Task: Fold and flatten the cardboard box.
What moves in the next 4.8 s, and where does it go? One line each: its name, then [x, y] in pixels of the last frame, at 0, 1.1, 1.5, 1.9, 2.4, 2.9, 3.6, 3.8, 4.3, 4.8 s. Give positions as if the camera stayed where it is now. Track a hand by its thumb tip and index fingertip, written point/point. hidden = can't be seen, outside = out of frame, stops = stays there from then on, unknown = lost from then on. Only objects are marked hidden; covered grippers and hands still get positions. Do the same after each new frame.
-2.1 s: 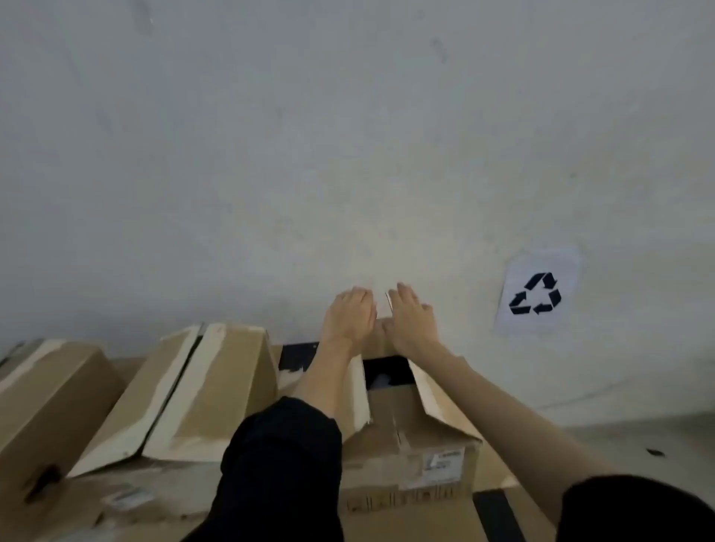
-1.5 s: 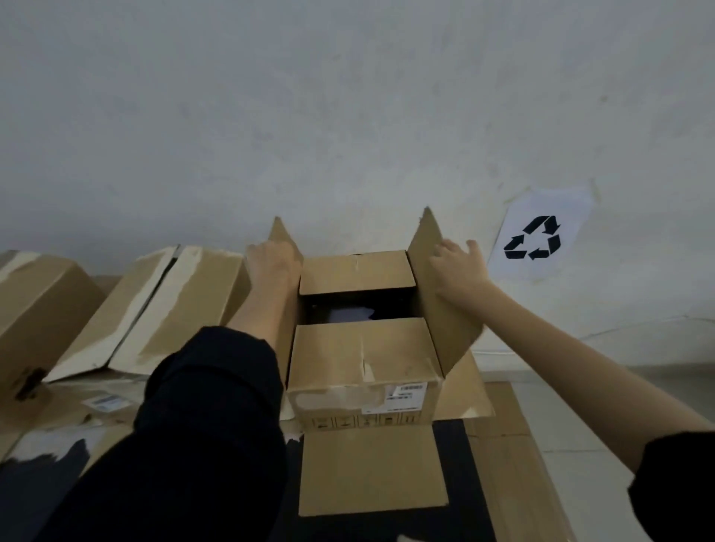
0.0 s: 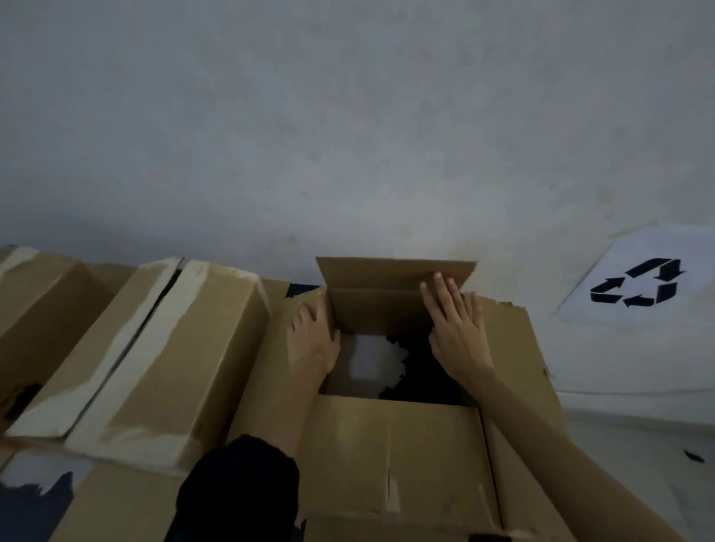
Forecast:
brown cardboard box with a blank white label: [393, 397] [399, 430] [390, 488] [355, 512] outside outside outside outside [397, 517] [399, 452]
left hand: [337, 326]/[318, 290] [321, 361]/[332, 346] [302, 470]/[312, 416] outside/[230, 463] outside/[303, 500] outside outside outside outside outside/[391, 510]
right hand: [435, 331]/[428, 283] [409, 392]/[418, 411] outside outside/[269, 538] [345, 541]/outside unknown

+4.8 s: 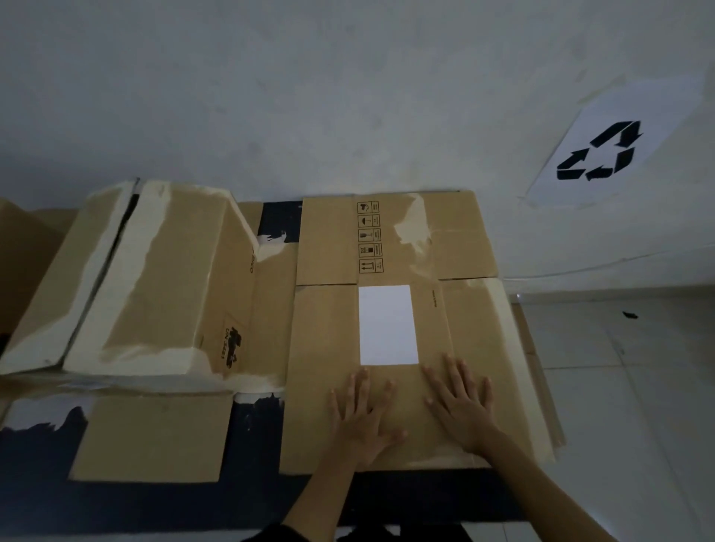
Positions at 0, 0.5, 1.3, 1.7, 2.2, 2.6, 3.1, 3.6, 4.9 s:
brown cardboard box with a blank white label: [397, 326] [397, 311] [399, 322] [398, 327] [401, 330] [400, 326] [401, 316] [401, 321] [485, 388]
left hand: [414, 433]/[395, 373] [409, 328]/[385, 291] [352, 304]/[329, 278] [368, 366]/[353, 332] [391, 415]/[378, 367] [380, 377]/[349, 342] [396, 310]/[383, 299] [333, 296]/[313, 273] [362, 302]/[371, 326]
right hand: [432, 395]/[431, 355] [415, 281]/[423, 262] [452, 290]/[463, 269] [431, 356]/[440, 325] [398, 411]/[414, 369] [417, 376]/[434, 344] [392, 307]/[402, 271] [463, 283]/[483, 261] [657, 358]/[661, 338]

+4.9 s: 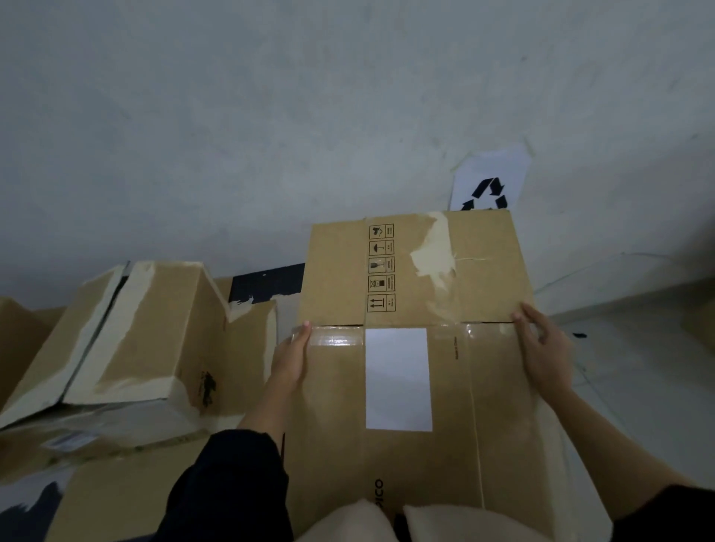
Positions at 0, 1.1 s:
brown cardboard box with a blank white label: [413, 369] [615, 415]
left hand: [308, 319]/[320, 340] [519, 410]/[526, 433]
right hand: [519, 315]/[524, 305] [693, 392]/[702, 408]

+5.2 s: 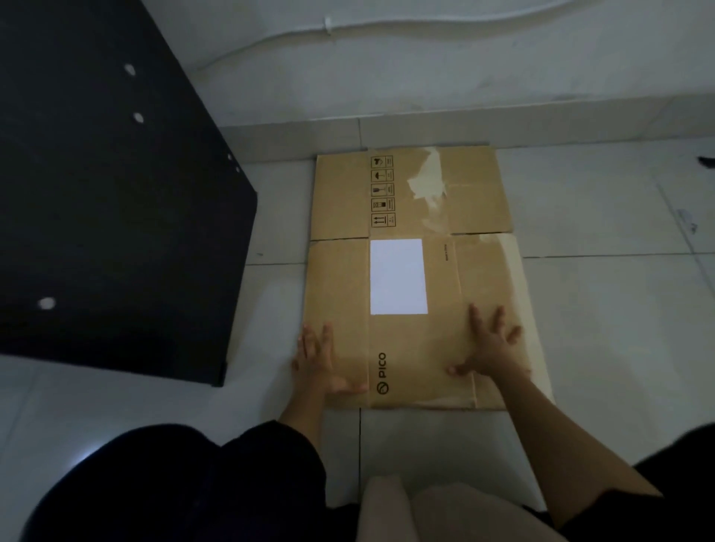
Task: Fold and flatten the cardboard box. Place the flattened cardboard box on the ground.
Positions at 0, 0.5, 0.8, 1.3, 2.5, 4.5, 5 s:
left hand: [366, 391]/[323, 320] [389, 328]/[376, 275] [395, 80]/outside unknown
right hand: [447, 373]/[473, 303] [441, 333]/[429, 281] [589, 138]/[523, 26] unknown

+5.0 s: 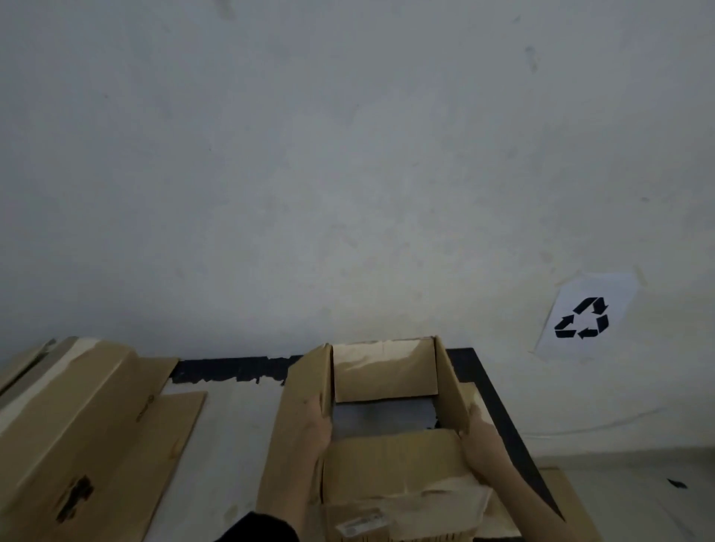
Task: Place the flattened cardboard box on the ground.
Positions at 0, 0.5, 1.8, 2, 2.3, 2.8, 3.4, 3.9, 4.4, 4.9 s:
cardboard box with torn pale strips and a battery mark: [385, 447] [390, 436] [401, 427] [400, 441] [407, 451] [404, 452] [400, 464] [390, 465] [365, 313] [406, 410]
left hand: [324, 415]/[313, 393] [333, 384]/[334, 346] [332, 341]/[301, 334] [333, 354]/[318, 342] [336, 378]/[314, 368] [254, 468]/[245, 462] outside outside/[303, 520] [275, 334]/[280, 330] [371, 498]/[387, 475]
right hand: [464, 423]/[473, 411] [440, 390]/[443, 356] [400, 317]/[394, 298] [395, 343]/[392, 337] [387, 410]/[389, 408] [402, 426]/[415, 450] outside/[343, 504] [301, 491]/[307, 521] [446, 311]/[404, 292] [518, 494]/[517, 494]

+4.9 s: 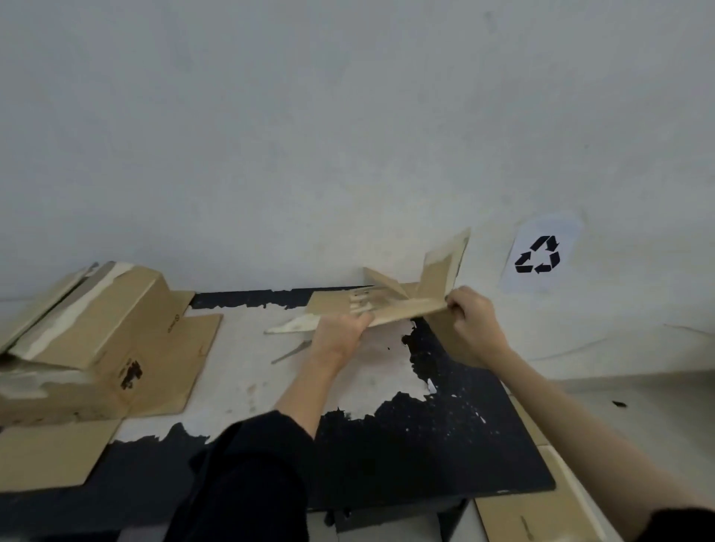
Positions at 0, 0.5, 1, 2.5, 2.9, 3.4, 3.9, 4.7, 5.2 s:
cardboard box with torn pale strips and a battery mark: [385, 307] [401, 370] [394, 365] [389, 358] [393, 362] [394, 361] [393, 362] [502, 376] [593, 372]
left hand: [356, 338]/[368, 327] [408, 469]/[395, 440] [387, 389]/[376, 376] [351, 344]/[335, 336] [400, 410]/[394, 415] [354, 440]/[319, 414] [348, 432]/[312, 389] [465, 413]/[434, 424] [534, 386]/[517, 406]
right hand: [449, 316]/[452, 326] [454, 441]/[448, 442] [416, 400]/[412, 371] [432, 337]/[441, 327] [419, 400]/[422, 400] [456, 421]/[469, 393] [448, 393]/[474, 375] [596, 384]/[603, 402] [703, 387]/[710, 410]

